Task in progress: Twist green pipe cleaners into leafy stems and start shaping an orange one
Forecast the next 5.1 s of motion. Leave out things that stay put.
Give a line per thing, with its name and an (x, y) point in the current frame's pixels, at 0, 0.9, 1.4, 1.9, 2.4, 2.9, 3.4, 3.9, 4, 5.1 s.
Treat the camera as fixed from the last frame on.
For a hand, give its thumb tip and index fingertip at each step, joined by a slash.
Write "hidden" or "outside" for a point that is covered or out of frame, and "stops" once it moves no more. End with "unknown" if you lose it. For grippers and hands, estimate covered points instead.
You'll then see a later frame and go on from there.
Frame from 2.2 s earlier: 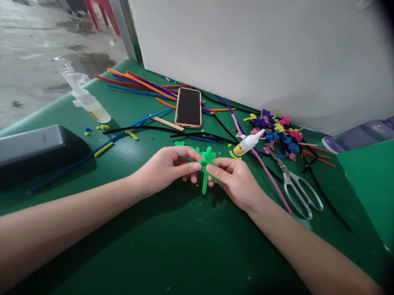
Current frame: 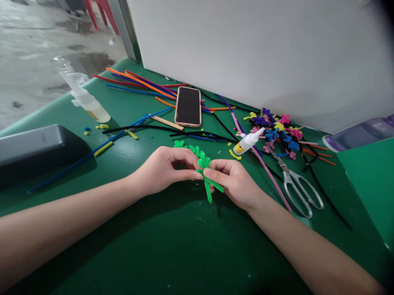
green pipe cleaner leafy stem: (205, 170) (207, 165) (205, 167) (201, 160) (202, 158) (204, 158) (202, 159) stops
left hand: (202, 177)/(199, 173) (202, 171)/(199, 169) (203, 175)/(201, 169) (201, 164)/(196, 164) (201, 164)/(199, 169) (201, 170)/(199, 162) (201, 171)/(199, 167) (201, 170)/(198, 168) (201, 169)/(198, 167) (200, 176)/(199, 169)
right hand: (203, 173)/(206, 181) (202, 176)/(200, 172) (199, 178)/(202, 177) (201, 172)/(198, 173) (202, 171)/(204, 182) (206, 165)/(207, 182) (205, 167)/(204, 181) stops

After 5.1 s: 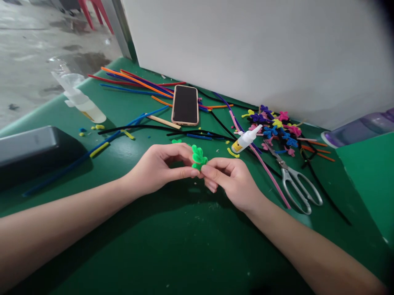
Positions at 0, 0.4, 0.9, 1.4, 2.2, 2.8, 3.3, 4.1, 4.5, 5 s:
left hand: (197, 175)/(196, 168) (198, 173)/(195, 168) (199, 172)/(195, 169) (197, 160)/(193, 171) (195, 157)/(189, 173) (198, 164)/(194, 165) (198, 163)/(194, 168) (200, 164)/(196, 167) (198, 162)/(194, 165) (199, 165)/(196, 169)
right hand: (203, 167)/(202, 181) (203, 168)/(201, 180) (202, 169)/(201, 180) (205, 168)/(205, 177) (201, 171)/(204, 182) (200, 167)/(199, 173) (198, 170)/(198, 180) (202, 164)/(205, 177) (201, 163)/(198, 171) (201, 164)/(199, 175)

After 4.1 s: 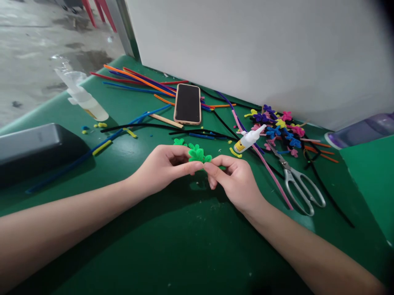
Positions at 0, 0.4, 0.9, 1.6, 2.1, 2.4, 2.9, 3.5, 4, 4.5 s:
green pipe cleaner leafy stem: (199, 157) (197, 155) (196, 156) (199, 156) (194, 164) (196, 159) (196, 156) (192, 161) (189, 154) (195, 152)
left hand: (202, 163)/(199, 167) (201, 162)/(197, 164) (202, 165)/(199, 168) (196, 159)/(203, 142) (205, 169)/(201, 172) (201, 164)/(200, 165) (195, 158)/(199, 153) (205, 176)/(201, 177) (201, 164)/(198, 171) (196, 155)/(200, 157)
right hand: (205, 164)/(207, 177) (204, 163)/(201, 170) (204, 163)/(202, 175) (212, 164)/(209, 172) (206, 178)/(207, 171) (207, 167)/(205, 175) (208, 161)/(208, 176) (207, 183)/(202, 177) (205, 165)/(202, 175) (207, 166)/(208, 173)

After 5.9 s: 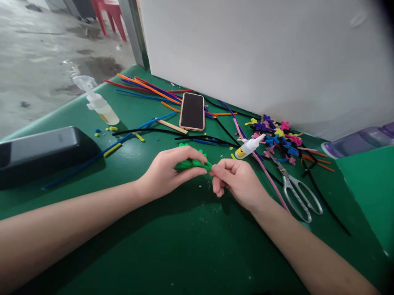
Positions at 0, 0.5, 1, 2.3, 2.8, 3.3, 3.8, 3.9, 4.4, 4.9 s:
green pipe cleaner leafy stem: (195, 164) (195, 161) (193, 161) (193, 174) (200, 171) stops
left hand: (203, 171)/(205, 161) (204, 164)/(203, 157) (203, 164)/(202, 161) (196, 166)/(204, 159) (197, 178)/(197, 176) (196, 171)/(194, 173) (198, 170)/(195, 172) (198, 170)/(195, 172) (198, 168)/(201, 169) (198, 169)/(204, 171)
right hand: (213, 166)/(214, 178) (211, 176)/(212, 173) (211, 171)/(217, 182) (221, 158)/(215, 154) (204, 179)/(206, 178) (206, 170)/(208, 177) (207, 170)/(208, 177) (206, 171)/(208, 177) (212, 161)/(214, 169) (211, 163)/(212, 170)

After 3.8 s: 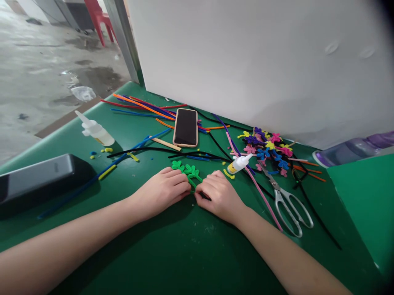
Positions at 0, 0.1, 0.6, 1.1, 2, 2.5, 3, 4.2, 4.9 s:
long orange pipe cleaners: (150, 109) (150, 109) (150, 109) (150, 109) (150, 109) (143, 100) (129, 80) (192, 171) (187, 184)
left hand: (189, 192)/(188, 193) (189, 192)/(188, 193) (189, 190)/(193, 190) (189, 192)/(195, 193) (160, 124)/(157, 108) unknown
right hand: (198, 191)/(200, 197) (198, 192)/(200, 197) (203, 182)/(205, 190) (202, 184)/(204, 191) (203, 183)/(204, 190) (203, 184)/(204, 190) (203, 184)/(204, 190) (201, 197)/(191, 180) (193, 215)/(182, 205)

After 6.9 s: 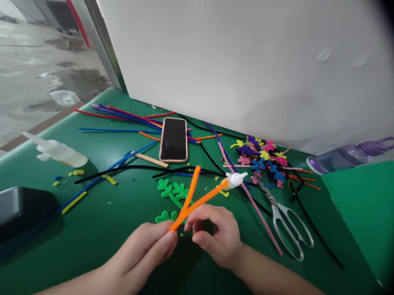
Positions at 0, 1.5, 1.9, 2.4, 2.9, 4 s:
long orange pipe cleaners: (187, 210) (198, 230) (199, 227) (196, 230) (198, 228) (203, 222)
left hand: (174, 236)/(164, 264) (189, 251)/(175, 290) (186, 243)/(174, 286) (190, 250)/(174, 293) (190, 250)/(180, 292) (186, 239)/(168, 272)
right hand: (192, 242)/(189, 231) (195, 230)/(196, 222) (197, 224)/(205, 225) (198, 218)/(190, 212) (207, 210)/(194, 203) (207, 210)/(191, 228)

